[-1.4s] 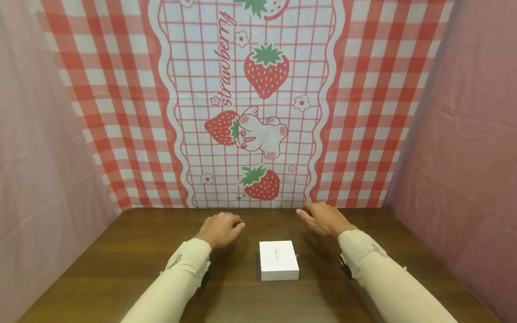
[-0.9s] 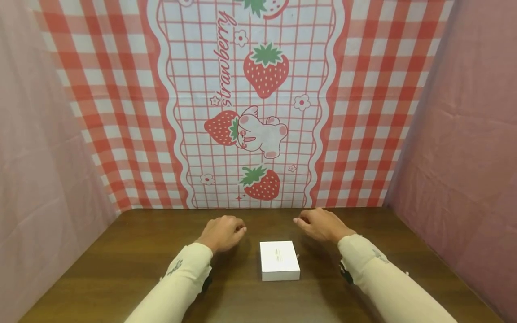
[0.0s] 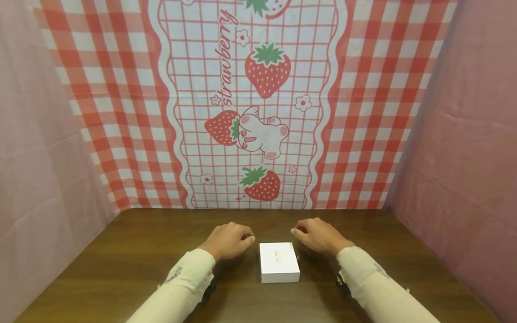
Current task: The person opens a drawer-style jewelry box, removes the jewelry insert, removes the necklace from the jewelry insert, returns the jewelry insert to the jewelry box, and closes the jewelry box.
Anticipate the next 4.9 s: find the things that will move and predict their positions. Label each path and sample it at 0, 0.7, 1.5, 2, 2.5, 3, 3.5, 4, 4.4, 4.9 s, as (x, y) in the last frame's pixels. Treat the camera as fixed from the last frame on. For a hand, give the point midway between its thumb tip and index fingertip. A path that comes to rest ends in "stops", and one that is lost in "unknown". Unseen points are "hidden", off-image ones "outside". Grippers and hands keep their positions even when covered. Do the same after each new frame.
left hand: (258, 237) (268, 240) (273, 242) (271, 244) stops
right hand: (297, 232) (298, 238) (296, 241) (295, 245) (299, 248) (300, 251) (299, 251) (300, 255) stops

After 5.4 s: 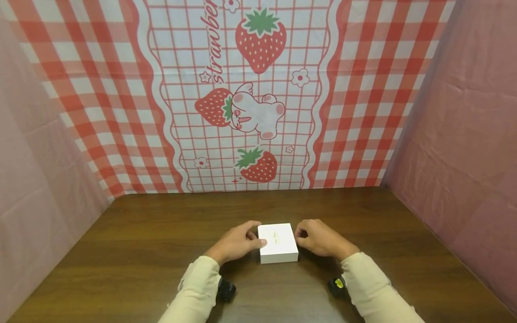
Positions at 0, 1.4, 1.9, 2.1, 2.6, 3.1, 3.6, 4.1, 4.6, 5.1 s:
right hand: (302, 239) (307, 239) (308, 239) (308, 239) (309, 239) (309, 239) stops

